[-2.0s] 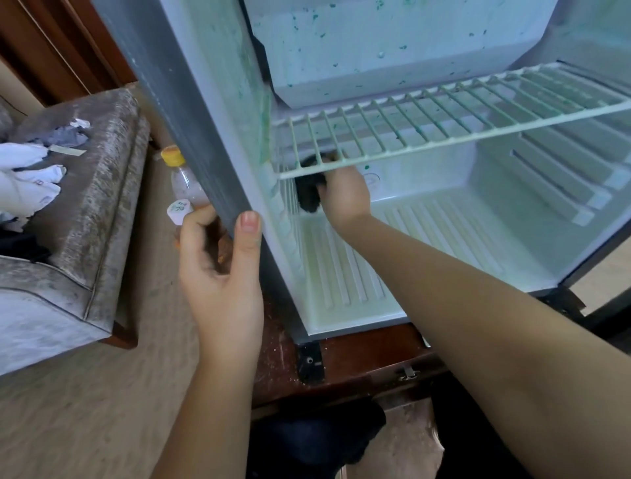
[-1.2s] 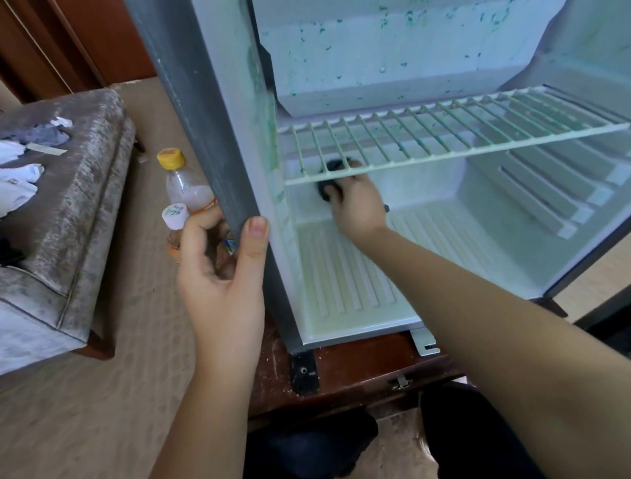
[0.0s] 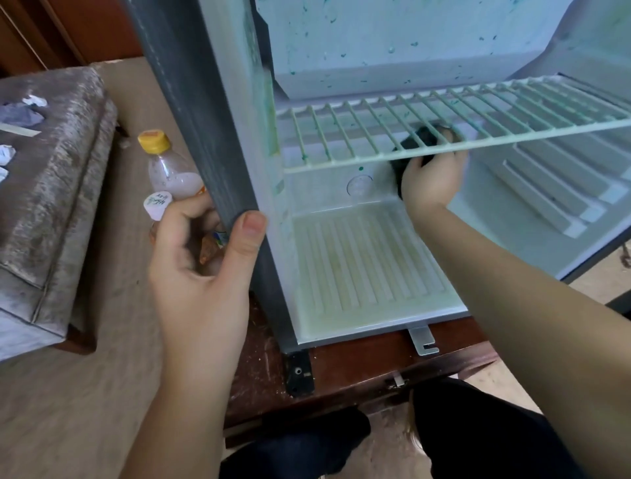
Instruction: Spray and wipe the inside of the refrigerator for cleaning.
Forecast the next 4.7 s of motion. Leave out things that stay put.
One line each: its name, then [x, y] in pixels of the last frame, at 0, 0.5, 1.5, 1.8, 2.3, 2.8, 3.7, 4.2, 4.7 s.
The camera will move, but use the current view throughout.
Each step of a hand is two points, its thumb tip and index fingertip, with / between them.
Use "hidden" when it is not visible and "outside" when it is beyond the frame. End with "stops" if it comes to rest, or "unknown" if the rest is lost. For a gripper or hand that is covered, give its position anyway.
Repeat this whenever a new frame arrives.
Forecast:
dark grey cloth: [412, 153] [300, 205] [443, 166] [433, 187] [296, 227] [308, 221] [290, 274] [308, 287] [437, 255]
left hand: [255, 208]/[233, 199] [256, 210]/[238, 204] [255, 206]/[237, 198] [255, 211]/[236, 197] [256, 221]/[243, 199] [253, 219]/[241, 203] [250, 222]/[235, 204] [256, 213]/[234, 207] [434, 277]/[415, 235]
right hand: [424, 152]/[426, 132] [317, 216]/[292, 189] [449, 181]/[473, 133] [427, 212]/[462, 172] [297, 243]/[293, 214] [308, 220]/[289, 181] [324, 264]/[290, 182] [342, 270]/[296, 205] [459, 277]/[455, 206]

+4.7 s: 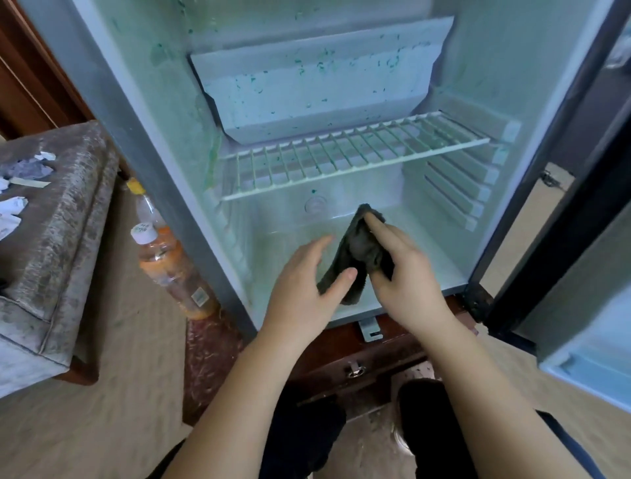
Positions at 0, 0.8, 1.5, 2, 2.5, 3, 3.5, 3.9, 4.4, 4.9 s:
dark grey cloth: [359, 252] [410, 184] [426, 174] [442, 165] [476, 177] [482, 167] [435, 242] [416, 250] [390, 246] [377, 236]
left hand: [352, 267]/[340, 238] [392, 171]/[398, 173] unknown
right hand: [379, 268]/[366, 213] [472, 228]/[520, 185] unknown

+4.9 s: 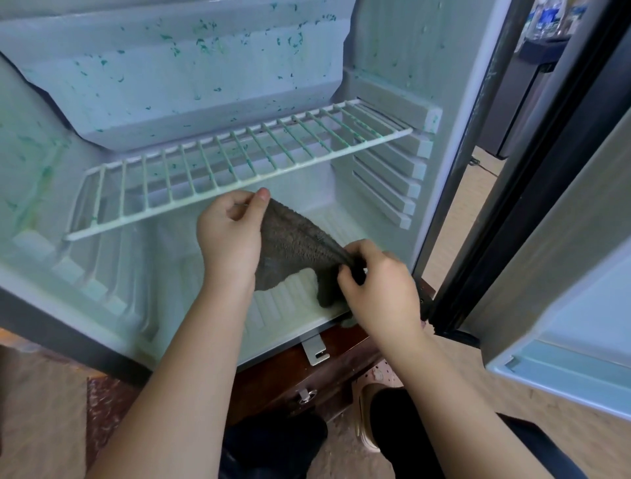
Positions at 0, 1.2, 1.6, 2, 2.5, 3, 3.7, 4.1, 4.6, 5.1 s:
dark grey cloth: [304, 249] [427, 158] [368, 235] [326, 161] [347, 207] [358, 176] [345, 279] [354, 278] [369, 67] [414, 121]
left hand: [263, 191]/[263, 199] [418, 161]/[424, 145] [344, 193]/[350, 200] [339, 174]/[329, 152] [336, 172]/[335, 171] [365, 170]/[364, 163] [343, 273]/[354, 269] [344, 219]/[349, 202] [246, 206]/[243, 168] [230, 209]/[241, 168]
right hand: [343, 264]/[344, 248] [426, 224]/[455, 179] [423, 226]/[451, 181] [411, 225]/[450, 177] [409, 226]/[448, 177] [410, 229]/[449, 177] [328, 313]/[332, 301] [349, 249]/[365, 229] [359, 65]/[350, 35] [430, 118]/[404, 94]

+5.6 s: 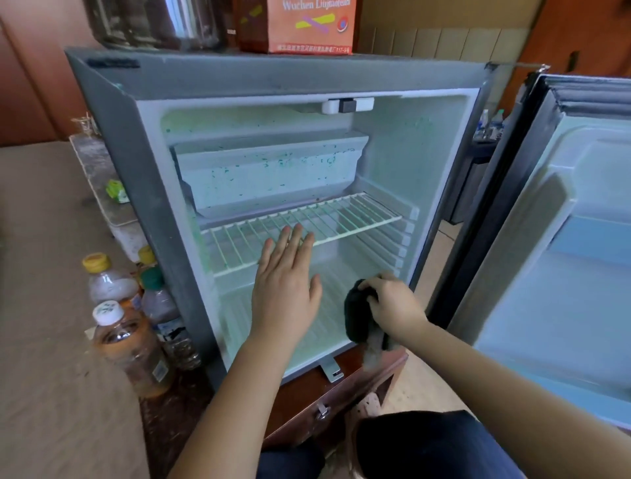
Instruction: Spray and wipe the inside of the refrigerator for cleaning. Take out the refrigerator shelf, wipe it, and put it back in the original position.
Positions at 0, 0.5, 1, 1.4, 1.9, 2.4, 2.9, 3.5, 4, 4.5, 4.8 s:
dark grey cloth: [363, 316] [351, 318] [351, 318] [351, 318] [351, 318] [351, 318] [351, 318] [351, 318] [351, 318] [343, 315] [344, 325]
white wire shelf: [301, 229] [301, 229] [300, 238] [301, 241] [303, 244] [306, 245] [337, 282] [323, 280] [318, 310] [305, 309] [304, 304]
left hand: [309, 276]/[305, 237] [348, 256]/[318, 196] [352, 241]/[324, 192] [345, 246]/[324, 197] [343, 250]/[324, 203] [348, 255]/[330, 205] [389, 301]/[361, 226] [374, 284]/[298, 229] [291, 274]/[296, 277] [283, 276]/[283, 279] [282, 272]/[283, 275]
right hand: [375, 293]/[362, 284] [394, 247]/[382, 233] [366, 172]/[358, 128] [360, 174]/[356, 128] [361, 174]/[355, 128] [366, 169]/[355, 127] [387, 168]/[371, 126] [375, 257]/[369, 258] [343, 263]/[339, 261] [336, 301]/[340, 282] [350, 300]/[351, 291]

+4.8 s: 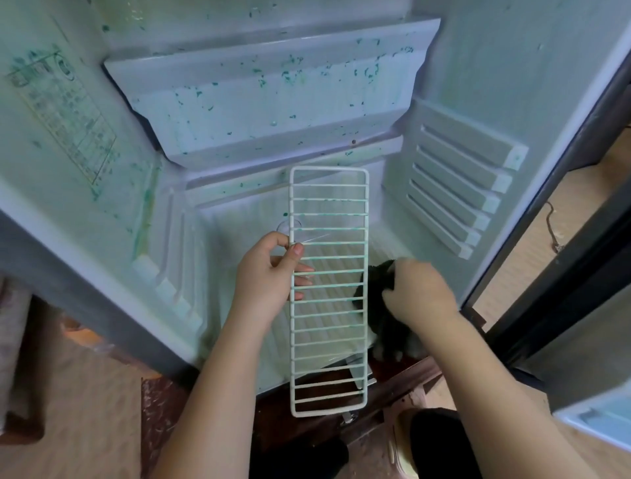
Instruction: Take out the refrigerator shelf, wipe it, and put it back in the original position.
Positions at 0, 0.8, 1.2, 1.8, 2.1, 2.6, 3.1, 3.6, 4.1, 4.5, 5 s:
dark grey cloth: [385, 311] [373, 195] [368, 220] [395, 256] [390, 225] [398, 267] [398, 268] [402, 241] [404, 246] [396, 255] [362, 220]
white wire shelf: [329, 286] [348, 299] [343, 313] [340, 315] [356, 319] [345, 316] [342, 315] [344, 301] [349, 309] [343, 310] [332, 323]
left hand: [297, 245]/[297, 250] [332, 249]/[329, 266] [347, 247]/[340, 268] [328, 245]/[330, 260] [353, 254]/[350, 271] [335, 248]/[335, 264] [331, 249]/[332, 265] [315, 236]/[325, 248] [317, 238]/[330, 250] [316, 240]/[326, 253] [330, 247]/[330, 261]
right hand: [394, 283]/[396, 271] [355, 208]/[359, 187] [369, 216]/[372, 203] [391, 229]/[391, 216] [380, 221]/[386, 211] [395, 232]/[398, 223] [394, 234]/[397, 225] [418, 208]/[419, 212] [423, 202]/[433, 199] [410, 205]/[425, 209] [354, 224]/[352, 216]

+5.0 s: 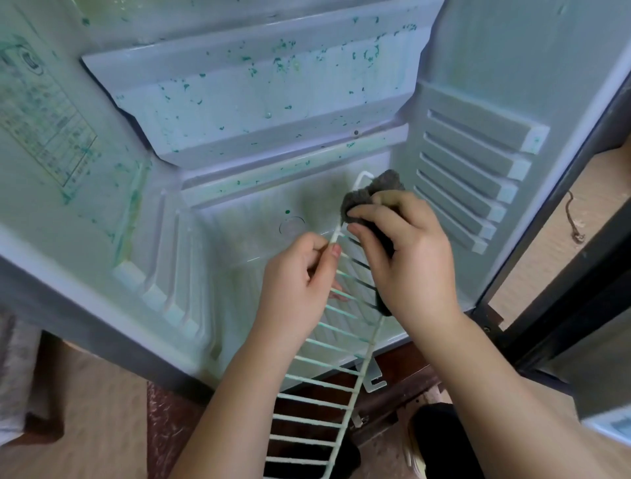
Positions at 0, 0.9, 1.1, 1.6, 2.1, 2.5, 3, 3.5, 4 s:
dark grey cloth: [369, 215] [376, 281] [372, 272] [371, 293] [405, 230] [351, 224] [364, 295] [367, 301] [396, 233]
white wire shelf: [338, 326] [319, 318] [335, 331] [321, 335] [324, 295] [326, 309] [320, 304] [322, 309] [335, 288]
left hand: [334, 246]/[334, 260] [319, 245]/[315, 264] [338, 251]/[331, 271] [317, 256]/[319, 270] [287, 228]/[298, 240] [318, 236]/[315, 252] [300, 235]/[305, 249] [308, 241]/[312, 256] [285, 223]/[299, 235]
right hand: [359, 220]/[356, 211] [365, 247]/[362, 242] [357, 227]/[356, 222] [364, 258]/[362, 252] [433, 186]/[440, 178] [337, 228]/[334, 217] [366, 248]/[356, 236] [361, 252]/[355, 245] [415, 203]/[408, 202]

